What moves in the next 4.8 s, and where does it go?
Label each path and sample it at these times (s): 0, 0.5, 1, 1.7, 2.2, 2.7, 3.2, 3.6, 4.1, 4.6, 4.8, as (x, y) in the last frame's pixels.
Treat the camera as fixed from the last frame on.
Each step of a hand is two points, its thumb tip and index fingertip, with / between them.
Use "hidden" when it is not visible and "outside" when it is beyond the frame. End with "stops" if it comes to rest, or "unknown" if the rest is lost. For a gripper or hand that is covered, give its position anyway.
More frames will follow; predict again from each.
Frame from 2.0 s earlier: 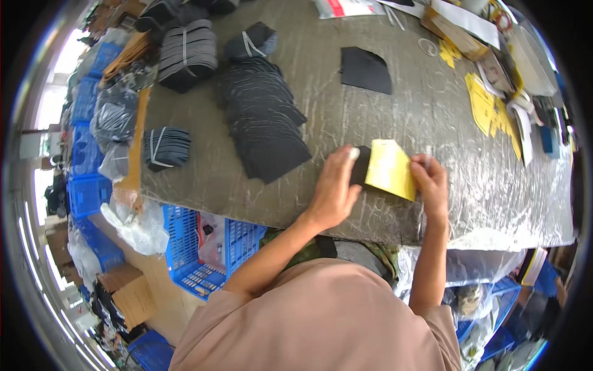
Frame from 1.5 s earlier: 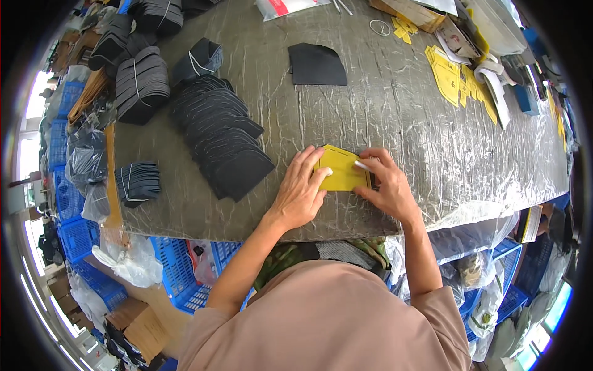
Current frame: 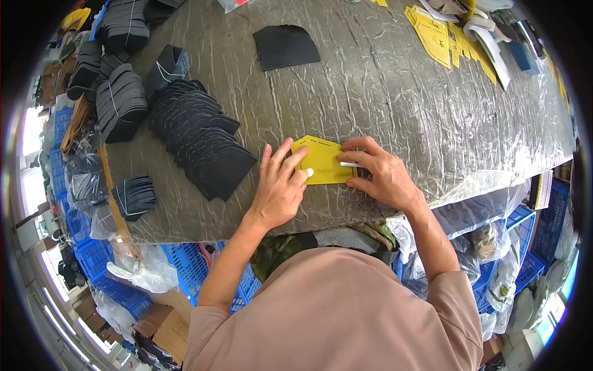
yellow pattern template: (323, 161) (324, 159) (319, 157) (321, 157) (323, 158) (324, 159) (324, 159) (324, 159) (323, 157) (426, 110) (417, 112)
white marking pen: (350, 164) (356, 148) (319, 155) (317, 134) (323, 132) (354, 141) (375, 157) (378, 182) (351, 131) (376, 122) (386, 118)
black fabric piece: hidden hidden hidden hidden hidden hidden hidden hidden hidden (323, 168) (250, 172)
left hand: (301, 184)/(306, 171) (334, 181)/(333, 176) (340, 183)/(342, 163) (345, 183)/(347, 163) (345, 183)/(343, 167) (339, 181)/(336, 175) (335, 181)/(334, 176) (335, 179)/(333, 173) (334, 182)/(334, 171) (294, 163)/(295, 136) (222, 181)/(210, 157)
right hand: (353, 182)/(343, 158) (358, 163)/(352, 149) (312, 163)/(315, 159) (312, 139)/(313, 137) (316, 137)/(315, 135) (348, 142)/(347, 139) (368, 156)/(366, 153) (371, 181)/(370, 180) (348, 141)/(351, 136) (423, 110)/(410, 104) (416, 111)/(402, 104)

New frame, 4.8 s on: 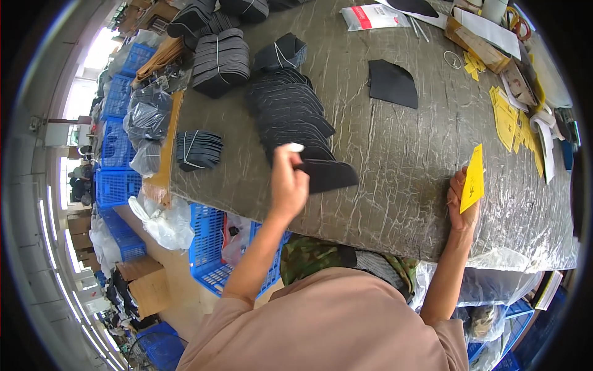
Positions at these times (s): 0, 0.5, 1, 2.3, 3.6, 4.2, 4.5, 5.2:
yellow pattern template: (473, 179) (457, 178) (421, 185) (389, 192) (391, 191) (391, 192) (387, 187) (385, 185)
white marking pen: (449, 176) (470, 176) (458, 175) (412, 204) (413, 197) (426, 184) (402, 184) (389, 184)
black fabric piece: (329, 176) (321, 173) (313, 171) stops
black fabric piece: (392, 84) (388, 86) (394, 180) hidden hidden hidden hidden hidden
left hand: (295, 173)/(296, 148) (379, 91)/(376, 65) (382, 192)/(390, 161) (362, 208)/(377, 193) (388, 215)/(401, 204) (389, 215)/(404, 203) (396, 219)/(403, 204) (403, 222)/(410, 208)
right hand: (473, 178)/(465, 169) (458, 175)/(454, 172) (438, 179)/(436, 176) (407, 221)/(409, 195) (412, 220)/(412, 194) (422, 199)/(421, 183) (394, 187)/(395, 185) (383, 189)/(385, 187)

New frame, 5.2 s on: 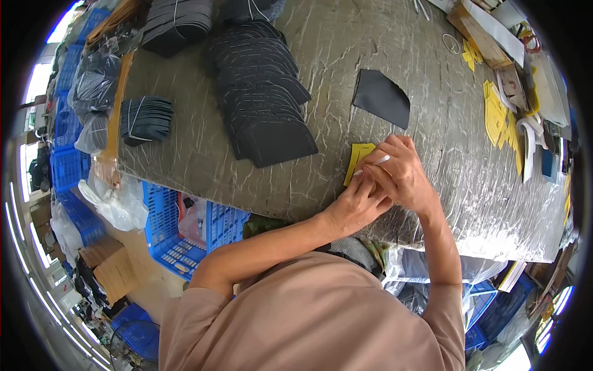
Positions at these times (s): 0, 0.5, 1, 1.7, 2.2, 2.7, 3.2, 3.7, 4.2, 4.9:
yellow pattern template: (362, 162) (366, 163) (365, 163) (363, 164) (368, 168) (371, 170) (371, 170) (372, 170) (371, 168) (465, 167)
white marking pen: (373, 165) (377, 169) (380, 162) (383, 156) (395, 151) (411, 173) (417, 197) (421, 190) (405, 159) (413, 167)
left hand: (380, 203)/(388, 190) (379, 205)/(389, 191) (381, 203)/(388, 190) (379, 201)/(382, 190) (375, 200)/(382, 189) (374, 197)/(382, 187) (369, 196)/(383, 184) (368, 193)/(382, 182) (370, 195)/(380, 181) (293, 146)/(302, 117)
right hand: (366, 171)/(367, 167) (369, 173)/(370, 170) (373, 166)/(373, 165) (376, 156)/(375, 157) (385, 149)/(383, 147) (405, 171)/(403, 167) (411, 193)/(413, 190) (413, 186)/(407, 185) (398, 166)/(400, 166) (459, 173)/(455, 158)

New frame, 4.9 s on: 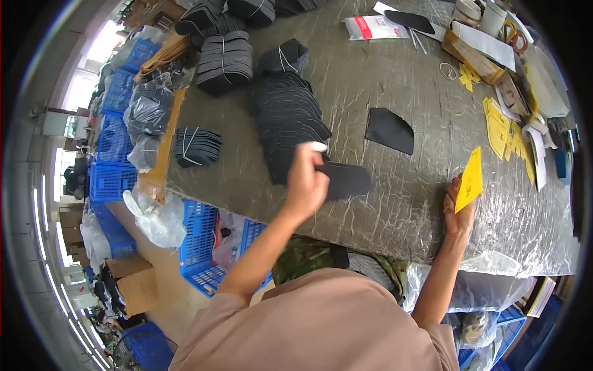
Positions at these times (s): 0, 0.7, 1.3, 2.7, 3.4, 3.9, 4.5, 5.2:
yellow pattern template: (470, 181) (393, 207) (386, 192) (379, 193) (379, 194) (380, 196) (375, 191) (375, 190)
white marking pen: (419, 187) (426, 193) (405, 195) (402, 206) (403, 204) (433, 164) (383, 186) (373, 193)
black fabric piece: (343, 181) (302, 178) stops
black fabric piece: (389, 131) (386, 177) (392, 175) hidden hidden hidden hidden hidden
left hand: (314, 174)/(319, 150) (358, 188)/(368, 156) (360, 206)/(373, 189) (380, 218)/(383, 210) (381, 214)/(381, 211) (380, 214)/(380, 212) (386, 220)/(392, 207) (386, 224)/(394, 209)
right hand: (465, 187)/(460, 174) (414, 200)/(414, 194) (400, 215)/(403, 191) (397, 221)/(399, 196) (406, 220)/(400, 195) (420, 170)/(418, 171) (378, 189)/(381, 188) (368, 196)/(371, 193)

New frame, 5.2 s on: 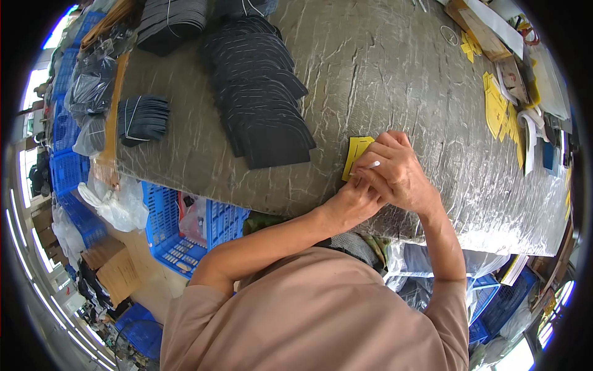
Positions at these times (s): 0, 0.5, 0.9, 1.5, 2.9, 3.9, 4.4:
yellow pattern template: (361, 157) (363, 160) (367, 163) (372, 165) (375, 166) (457, 135) (463, 150)
white marking pen: (367, 169) (380, 144) (386, 141) (401, 155) (411, 213) hidden hidden
left hand: (373, 196)/(383, 181) (376, 193)/(387, 179) (372, 191)/(382, 179) (371, 190)/(372, 185) (368, 185)/(372, 180) (344, 162)/(355, 145) (348, 160)/(367, 127)
right hand: (361, 172)/(365, 168) (373, 145)/(375, 144) (380, 141)/(380, 140) (395, 153)/(397, 152) (410, 209)/(408, 207) (474, 139)/(474, 134) (387, 159)/(387, 136)

